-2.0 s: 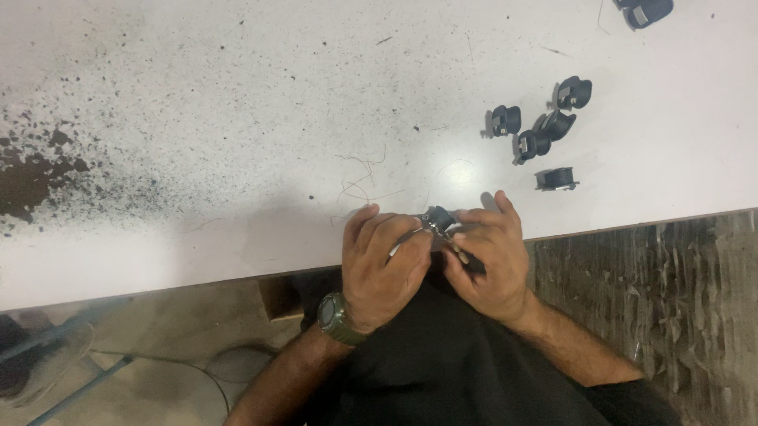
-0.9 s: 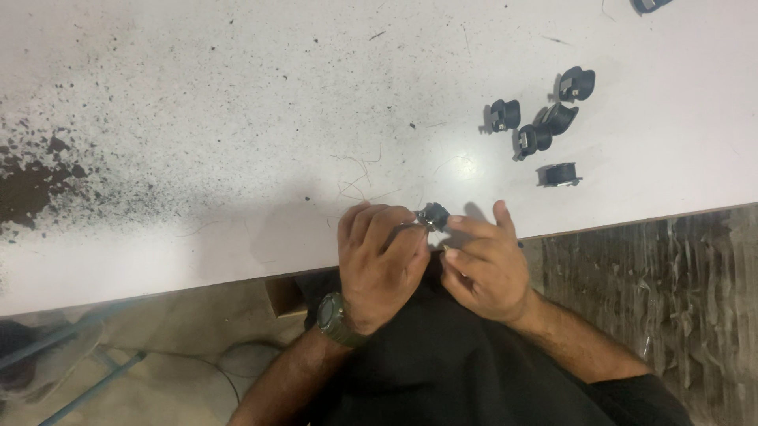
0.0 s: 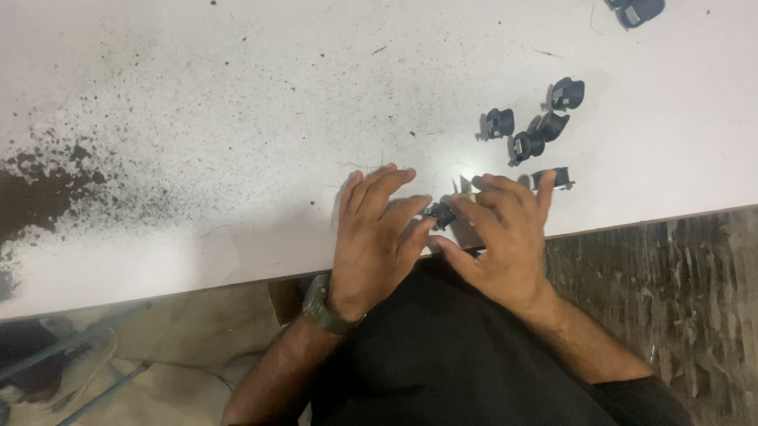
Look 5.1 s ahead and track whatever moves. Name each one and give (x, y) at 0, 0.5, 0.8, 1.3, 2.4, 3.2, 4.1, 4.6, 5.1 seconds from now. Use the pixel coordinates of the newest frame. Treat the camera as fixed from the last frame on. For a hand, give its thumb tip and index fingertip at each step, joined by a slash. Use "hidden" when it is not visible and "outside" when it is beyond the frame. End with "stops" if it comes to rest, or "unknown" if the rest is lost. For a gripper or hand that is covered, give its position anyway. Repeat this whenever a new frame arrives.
small blade with taped handle: (467, 192) (456, 200) (459, 200) (462, 259) (465, 177) (427, 238) (492, 185) (468, 189) (479, 142)
black coil bobbin: hidden hidden hidden hidden hidden hidden (376, 158) (386, 170) (376, 182)
black coil bobbin: hidden hidden hidden hidden hidden hidden (345, 141) (345, 161) (338, 163)
handful of black bobbins: hidden hidden hidden hidden hidden outside (346, 119) stops
large pile of black bobbins: (636, 9) (636, 9) (636, 9) (636, 9) (636, 9) (636, 9) (636, 9) (636, 9) outside
left hand: (425, 224)/(422, 204) (428, 236)/(427, 226) (421, 232)/(416, 228) (434, 240)/(424, 238) (363, 197)/(364, 201) outside (390, 183)/(362, 146) (401, 205)/(388, 162) outside
right hand: (445, 239)/(457, 204) (440, 241)/(447, 212) (447, 240)/(449, 211) (457, 253)/(459, 247) (488, 175)/(486, 167) (424, 245)/(423, 240) (490, 193)/(494, 187) (473, 211)/(457, 198) (468, 93)/(457, 36)

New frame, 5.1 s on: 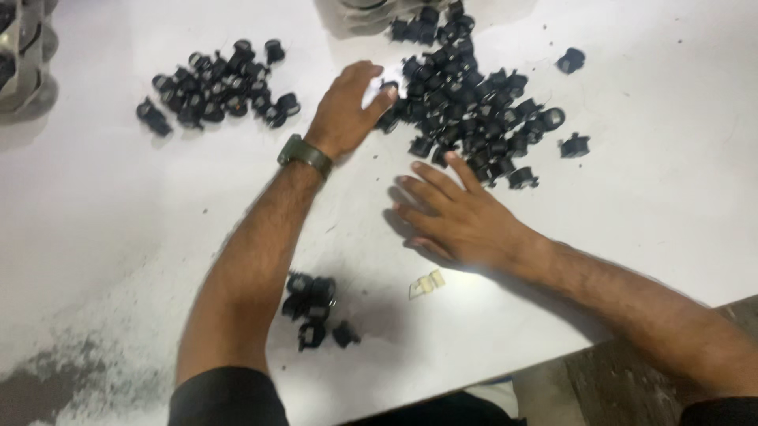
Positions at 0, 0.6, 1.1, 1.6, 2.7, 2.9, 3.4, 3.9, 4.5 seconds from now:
small blade with taped handle: (426, 284) (426, 284) (426, 284) (426, 284) (452, 262) (468, 265) (395, 329) (409, 338) (406, 393)
black coil bobbin: (345, 334) hidden hidden hidden (363, 319) (367, 316) (382, 349) (387, 359) (387, 359)
large pile of black bobbins: (468, 104) (486, 102) (540, 88) outside hidden hidden hidden hidden hidden
left hand: (401, 83)/(387, 59) outside unknown
right hand: (414, 244)/(394, 205) (404, 213)/(384, 183) (456, 163)/(443, 141) (624, 136)/(632, 99) (460, 266)/(456, 248) (475, 269)/(478, 249) (398, 372)/(398, 337) (409, 372)/(413, 353) (411, 384)/(410, 378)

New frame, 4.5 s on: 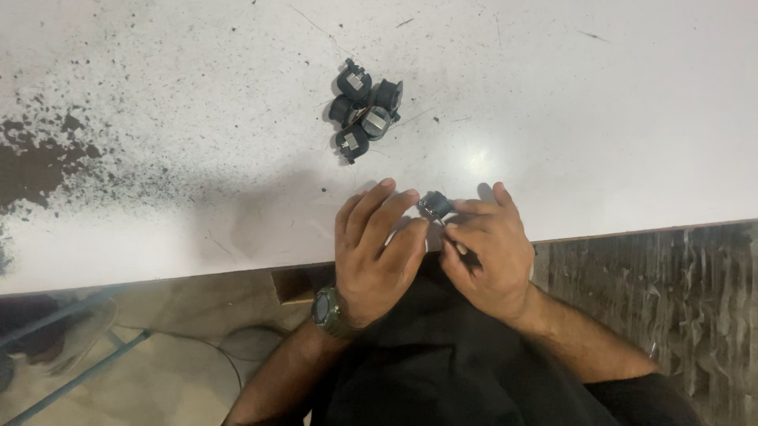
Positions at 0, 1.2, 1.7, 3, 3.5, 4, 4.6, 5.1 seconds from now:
small blade with taped handle: (451, 241) (449, 242) (448, 249) (456, 196) (464, 195) (464, 196) (467, 194) (464, 248)
black coil bobbin: (435, 206) (439, 211) (435, 210) (434, 218) (444, 219) (440, 218) (444, 216) (452, 218)
left hand: (419, 226)/(420, 221) (432, 228)/(427, 224) (421, 226)/(417, 219) (429, 231)/(427, 218) (421, 233)/(425, 207) (418, 220)/(419, 215) (427, 223)/(425, 221) (438, 227)/(435, 223)
right hand: (446, 237)/(453, 230) (446, 243)/(451, 235) (445, 250)/(450, 249) (436, 234)/(448, 209) (443, 235)/(455, 208) (443, 236)/(453, 212) (449, 236)/(452, 204) (460, 250)/(471, 239)

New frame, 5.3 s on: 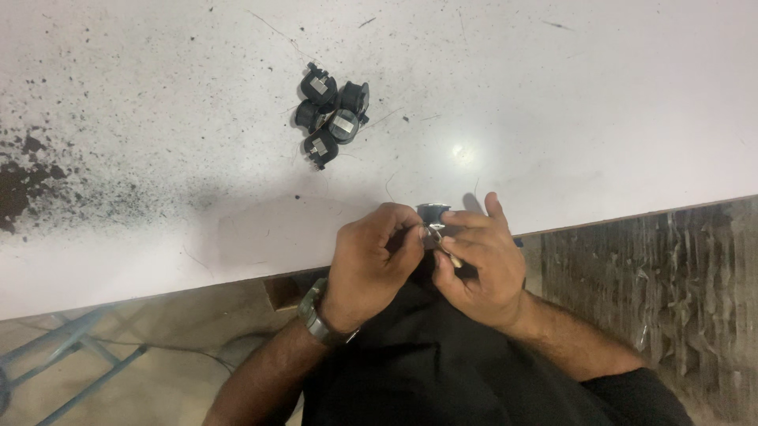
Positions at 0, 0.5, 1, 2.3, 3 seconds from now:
small blade with taped handle: (449, 252) (449, 253) hidden (457, 196) (455, 253)
black coil bobbin: (434, 218) (432, 218) (439, 217) (518, 108) (518, 108)
black coil bobbin: (320, 147) (320, 147) (320, 147) (430, 218) (431, 220)
right hand: (440, 251)/(449, 243) (441, 252)/(448, 247) (451, 248)/(453, 243) (434, 233)/(446, 206) (444, 249)/(450, 242)

